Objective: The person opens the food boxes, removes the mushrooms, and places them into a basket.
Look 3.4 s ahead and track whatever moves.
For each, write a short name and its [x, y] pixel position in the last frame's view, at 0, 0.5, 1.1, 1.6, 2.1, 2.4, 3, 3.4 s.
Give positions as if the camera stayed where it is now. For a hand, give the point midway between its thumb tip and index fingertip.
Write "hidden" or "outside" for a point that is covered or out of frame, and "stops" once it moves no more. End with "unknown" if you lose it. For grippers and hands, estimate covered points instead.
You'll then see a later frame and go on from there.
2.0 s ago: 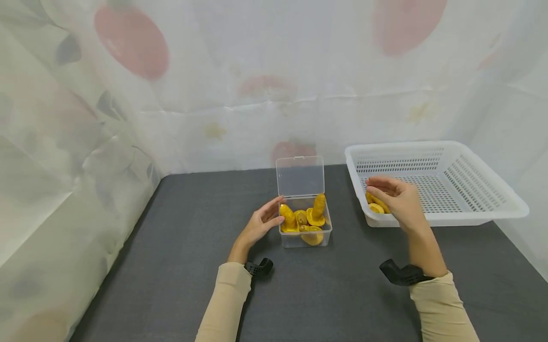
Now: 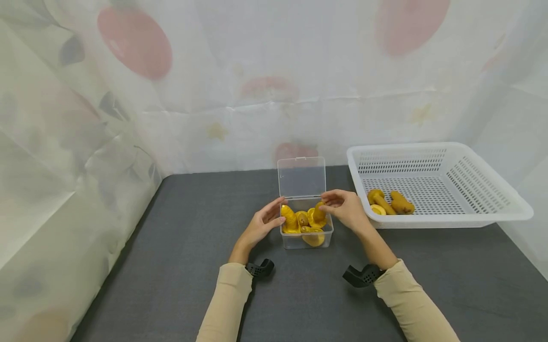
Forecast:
yellow mushroom: [319, 214] [319, 215] [318, 212] [325, 201] [345, 190] [357, 185] [379, 180] [394, 179]
right hand: [316, 203] [315, 208] [318, 206] [329, 194] [352, 183] [366, 180] [391, 175] [406, 173]

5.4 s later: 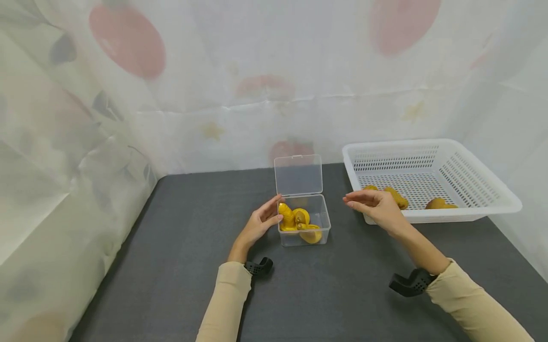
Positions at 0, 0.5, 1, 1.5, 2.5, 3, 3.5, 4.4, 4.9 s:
yellow mushroom: [288, 218] [288, 218] [288, 218] [288, 218] [289, 214] [291, 205] [295, 197] [315, 180] [334, 166]
right hand: [342, 202] [312, 207] [292, 206] [281, 207] [281, 207] [287, 195] [295, 189] [318, 173] [337, 159]

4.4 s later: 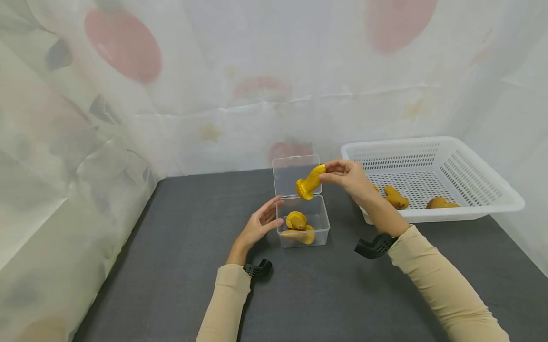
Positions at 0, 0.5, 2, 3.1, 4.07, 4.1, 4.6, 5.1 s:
yellow mushroom: [312, 181] [330, 167] [380, 178] stops
right hand: [317, 174] [335, 159] [378, 155] [363, 160] [329, 182] [328, 183] [312, 200] [298, 210]

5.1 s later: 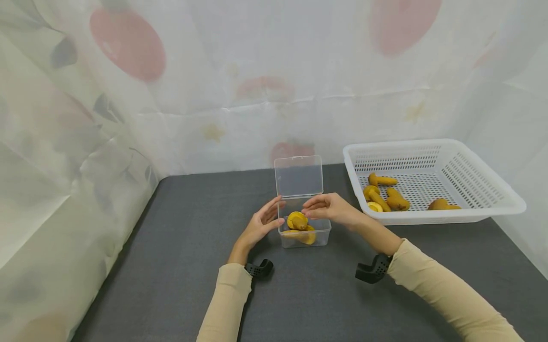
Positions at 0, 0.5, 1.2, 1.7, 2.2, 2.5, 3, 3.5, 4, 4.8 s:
yellow mushroom: [298, 221] [298, 221] [296, 221] [297, 219] [297, 219] [296, 219] [296, 214] [302, 206] [314, 197] [352, 174]
right hand: [299, 210] [293, 220] [293, 224] [294, 213] [295, 215] [295, 214] [297, 210] [305, 202] [319, 194] [358, 173]

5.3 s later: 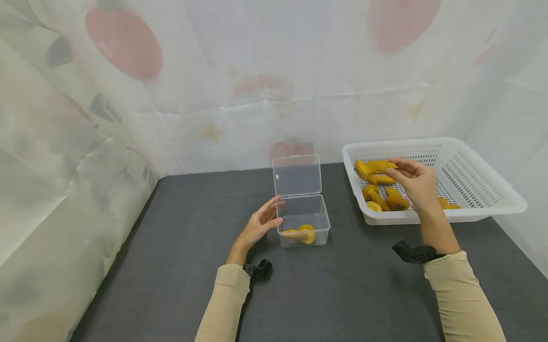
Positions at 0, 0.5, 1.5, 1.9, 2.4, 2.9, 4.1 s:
yellow mushroom: [374, 168] [398, 165] [443, 195] stops
right hand: [382, 165] [406, 162] [408, 170] [400, 172] [383, 175] [361, 184] [320, 205]

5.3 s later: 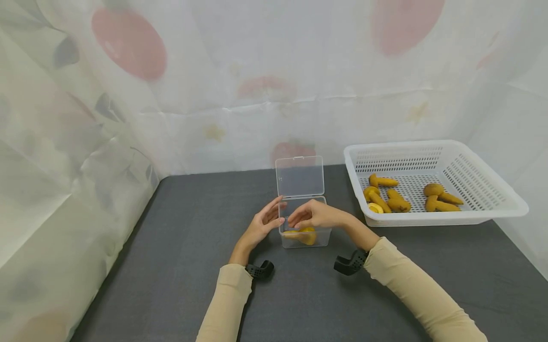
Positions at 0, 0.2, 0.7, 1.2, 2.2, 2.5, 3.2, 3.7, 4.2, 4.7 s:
yellow mushroom: [302, 236] [302, 235] [302, 232] [302, 232] [301, 225] [301, 220] [306, 210] [314, 207] [328, 197] [344, 187]
right hand: [286, 227] [286, 229] [288, 229] [289, 229] [288, 221] [290, 215] [299, 203] [307, 200] [324, 189] [340, 180]

